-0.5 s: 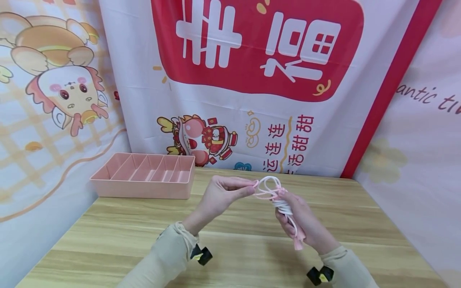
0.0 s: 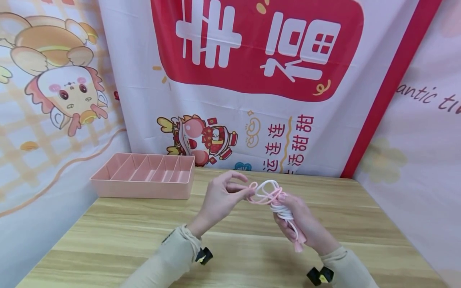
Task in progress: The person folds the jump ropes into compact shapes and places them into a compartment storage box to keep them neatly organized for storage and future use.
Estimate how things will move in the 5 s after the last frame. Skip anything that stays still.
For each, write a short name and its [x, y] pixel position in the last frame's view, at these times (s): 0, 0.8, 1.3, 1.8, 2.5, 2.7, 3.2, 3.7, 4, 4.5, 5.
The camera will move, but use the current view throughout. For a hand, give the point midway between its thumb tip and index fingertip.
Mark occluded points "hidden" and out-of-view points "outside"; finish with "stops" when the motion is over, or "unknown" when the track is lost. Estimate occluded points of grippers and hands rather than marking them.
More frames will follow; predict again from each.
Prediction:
pink and white jump rope: [282, 210] [278, 211] [279, 209] [289, 199] [288, 199] [288, 199] [279, 201] [275, 199] [275, 197] [270, 203] [267, 204]
left hand: [249, 186] [255, 190] [256, 198] [255, 210] [260, 231] [257, 221] [235, 184] [234, 185] [244, 200] [251, 211] [262, 220]
right hand: [271, 202] [267, 201] [267, 198] [279, 189] [280, 189] [281, 188] [270, 191] [266, 191] [266, 190] [262, 198] [262, 199]

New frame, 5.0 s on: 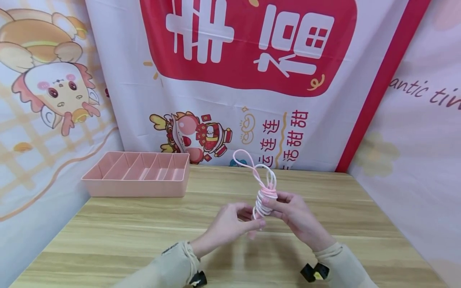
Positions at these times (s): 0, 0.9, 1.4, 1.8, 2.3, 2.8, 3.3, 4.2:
pink and white jump rope: [264, 202] [264, 202] [263, 201] [252, 194] [211, 175] [178, 170] stops
left hand: [259, 218] [261, 224] [258, 222] [248, 215] [207, 194] [173, 182] [171, 172] [167, 172]

